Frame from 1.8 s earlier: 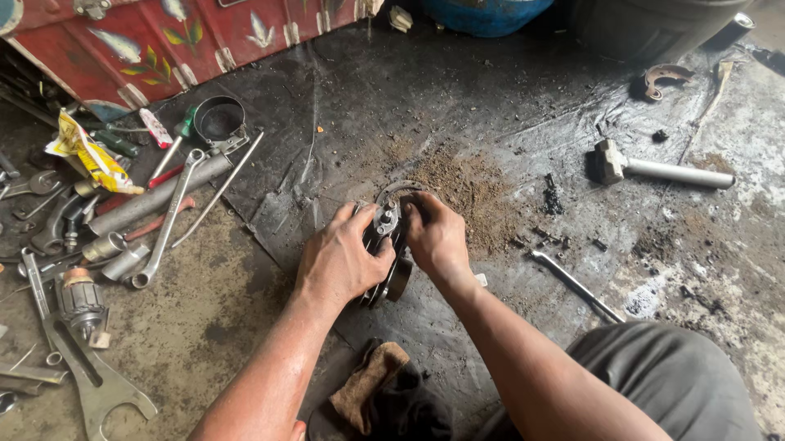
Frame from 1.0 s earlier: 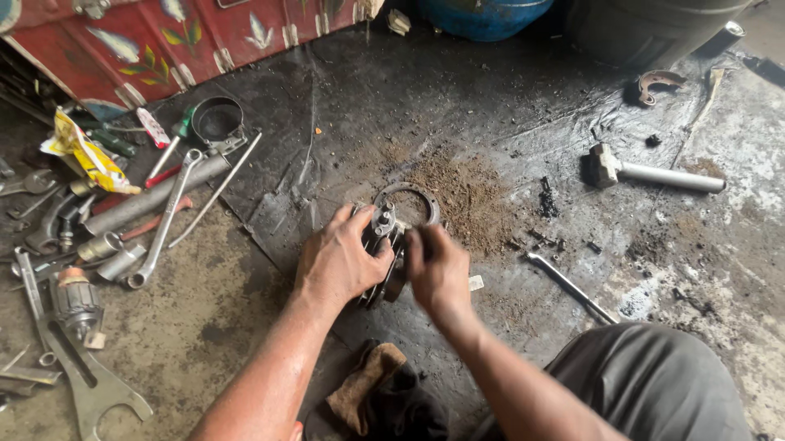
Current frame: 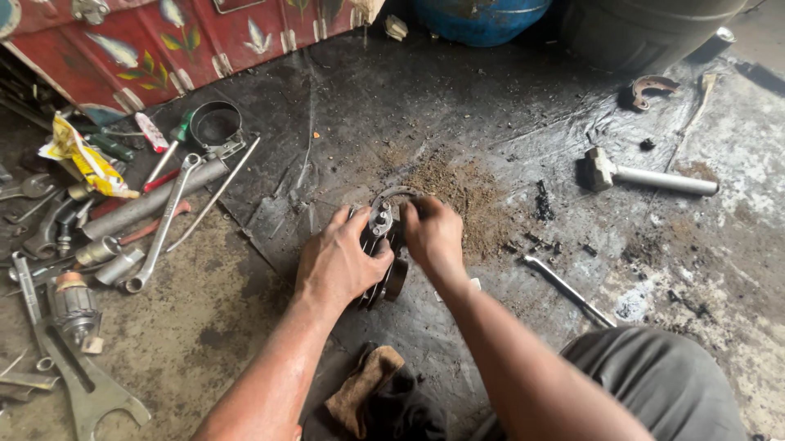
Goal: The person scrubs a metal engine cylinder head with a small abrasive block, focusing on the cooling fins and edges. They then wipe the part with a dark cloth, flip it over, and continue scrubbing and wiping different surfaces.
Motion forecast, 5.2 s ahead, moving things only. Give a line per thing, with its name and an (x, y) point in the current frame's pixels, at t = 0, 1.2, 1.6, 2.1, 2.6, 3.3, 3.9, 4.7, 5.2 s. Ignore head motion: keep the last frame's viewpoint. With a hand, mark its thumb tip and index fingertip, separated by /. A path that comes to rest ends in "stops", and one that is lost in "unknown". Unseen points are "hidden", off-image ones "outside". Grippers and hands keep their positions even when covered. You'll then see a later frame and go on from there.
small abrasive block: (402, 220) (416, 248) (418, 248) (414, 221) (420, 245) (429, 247) (435, 245) (428, 257) (424, 260)
right hand: (405, 204)/(408, 202) (410, 225)/(412, 232) (412, 226)/(415, 237) (422, 216)/(417, 216) (420, 247)/(420, 257) (426, 234)/(416, 234) (429, 240)/(423, 233) (439, 238)/(421, 238) (437, 246)/(418, 237)

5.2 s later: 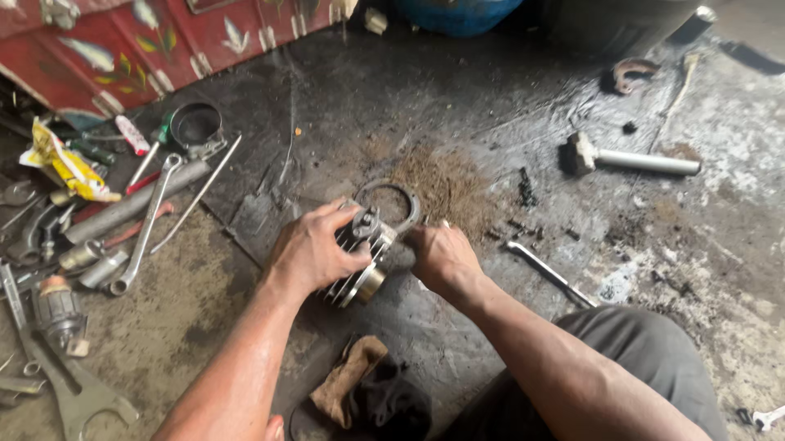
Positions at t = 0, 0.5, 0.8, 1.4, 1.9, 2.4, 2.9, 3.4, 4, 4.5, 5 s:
finned metal engine cylinder: (357, 257) (357, 256) (355, 257) (358, 259) (359, 257) (357, 257) (357, 256) (337, 262) (312, 245) (265, 221) (269, 222)
small abrasive block: (404, 251) (408, 218) (389, 221) (393, 228) (406, 235) (437, 285) stops
dark cloth with a tan patch: (369, 390) (369, 390) (369, 390) (369, 390) (369, 390) (399, 366) (436, 262) (421, 266) (409, 140) (424, 264) (416, 214)
left hand: (368, 254)/(356, 208) (368, 255)/(358, 204) (368, 260)/(357, 209) (367, 252)/(359, 208) (367, 256)/(359, 208) (365, 248)/(358, 197) (365, 241)/(347, 186) (368, 237)/(315, 204) (286, 242)/(263, 194) (230, 203)/(203, 178) (200, 176)/(198, 191)
right hand: (420, 237)/(401, 229) (416, 220)/(407, 217) (393, 215)/(394, 218) (391, 223)/(394, 227) (405, 247)/(416, 253) (402, 365)/(402, 337) (437, 258)/(473, 270) (415, 215)/(434, 227) (422, 147)/(422, 152) (408, 199)/(419, 232) (426, 202)/(409, 200)

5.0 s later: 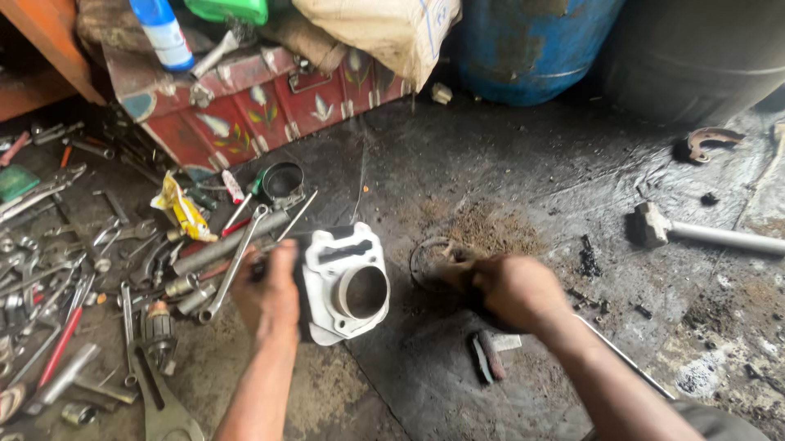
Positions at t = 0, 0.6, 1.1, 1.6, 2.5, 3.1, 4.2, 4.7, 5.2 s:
finned metal engine cylinder: (336, 284) (316, 268) (334, 280) (327, 274) (363, 294) (390, 308) (345, 269) (316, 272) (332, 293)
dark cloth with a tan patch: (469, 284) (427, 382) (395, 415) (395, 415) (395, 415) (395, 415) (395, 415) (387, 418) (457, 370)
left hand: (287, 243)/(283, 254) (244, 252)/(258, 242) (268, 255)/(265, 243) (272, 249)/(265, 245) (330, 257)/(319, 249) (399, 329)/(381, 246) (278, 300)/(317, 257) (268, 312)/(292, 281) (291, 302)/(307, 294)
right hand: (478, 274)/(462, 270) (433, 384)/(418, 375) (410, 324)/(387, 252) (373, 387)/(348, 304) (398, 355)/(366, 313) (443, 330)/(403, 281) (436, 327)/(407, 236) outside/(388, 392) (447, 320)/(436, 303)

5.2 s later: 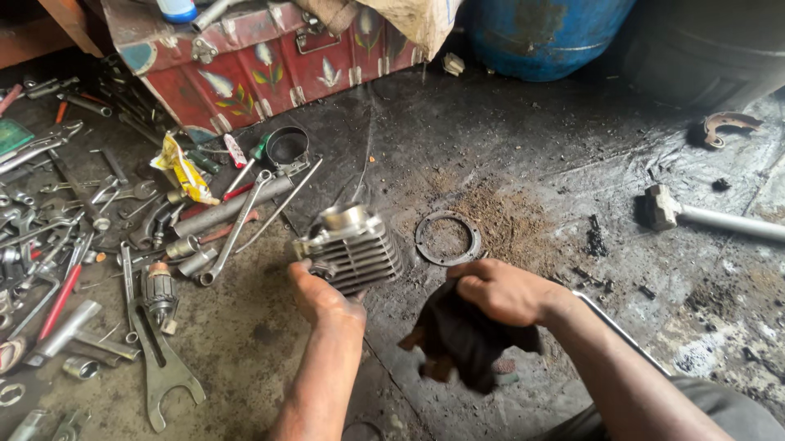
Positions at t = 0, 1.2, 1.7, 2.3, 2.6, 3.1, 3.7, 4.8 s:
finned metal engine cylinder: (350, 251) (389, 258) (391, 269) (391, 269) (389, 266) (407, 279) (410, 277) (401, 278)
small abrasive block: (504, 369) (504, 369) (504, 369) (504, 369) (498, 373) (477, 276) (444, 277) (438, 268)
dark cloth with a tan patch: (466, 336) (464, 374) (473, 397) (383, 411) stops
left hand: (305, 262)/(319, 256) (355, 280)/(342, 287) (457, 376)/(477, 359) (380, 327)/(383, 273) (386, 294)/(381, 222) (417, 262)/(359, 227) (415, 255)/(372, 236) (412, 261)/(374, 239)
right hand: (461, 285)/(449, 270) (631, 152)/(772, 88) (502, 290)/(507, 280) (481, 359)/(483, 350) (474, 367)/(500, 350) (455, 267)/(452, 264) (435, 265)/(433, 270) (437, 281)/(426, 276)

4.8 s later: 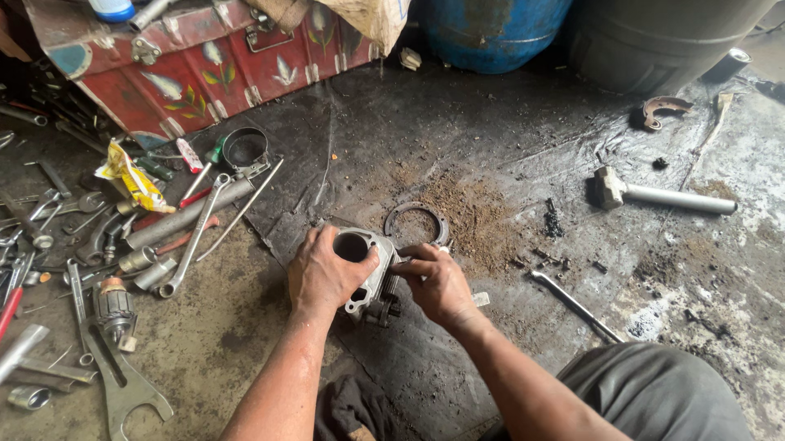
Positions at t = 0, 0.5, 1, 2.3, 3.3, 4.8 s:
finned metal engine cylinder: (365, 274) (368, 277) (369, 278) (367, 277) (363, 279) (381, 304)
small abrasive block: (401, 261) (403, 259) (402, 261) (400, 265) (463, 314) (463, 314)
dark cloth with a tan patch: (356, 412) (356, 412) (356, 412) (356, 412) (356, 412) (419, 270)
left hand: (377, 256)/(338, 236) (377, 258)/(338, 239) (377, 259)/(335, 233) (378, 258)/(339, 237) (378, 255)/(336, 235) (340, 205)/(332, 209)
right hand: (403, 274)/(393, 270) (413, 266)/(395, 266) (412, 262)/(398, 269) (402, 278)/(394, 278) (384, 379)/(388, 361) (441, 302)/(422, 269)

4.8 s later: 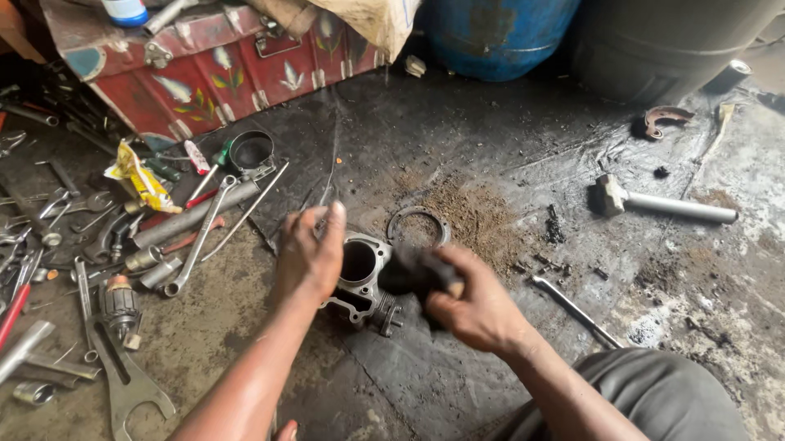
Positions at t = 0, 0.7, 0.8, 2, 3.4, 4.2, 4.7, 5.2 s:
dark cloth with a tan patch: (417, 274) (412, 230) (405, 244) (456, 259) (434, 237) (484, 224) (361, 280) (399, 197)
left hand: (340, 210)/(332, 213) (413, 245)/(404, 184) (415, 235)/(413, 190) (454, 253)/(444, 226) (453, 268)/(473, 251) (351, 226)/(442, 189) (285, 218)/(322, 160) (377, 223)/(383, 228)
right hand: (438, 307)/(420, 274) (464, 224)/(428, 211) (399, 260)/(386, 237) (439, 233)/(464, 187) (461, 195)/(439, 222) (464, 218)/(452, 222) (365, 299)/(366, 258) (449, 259)/(425, 238)

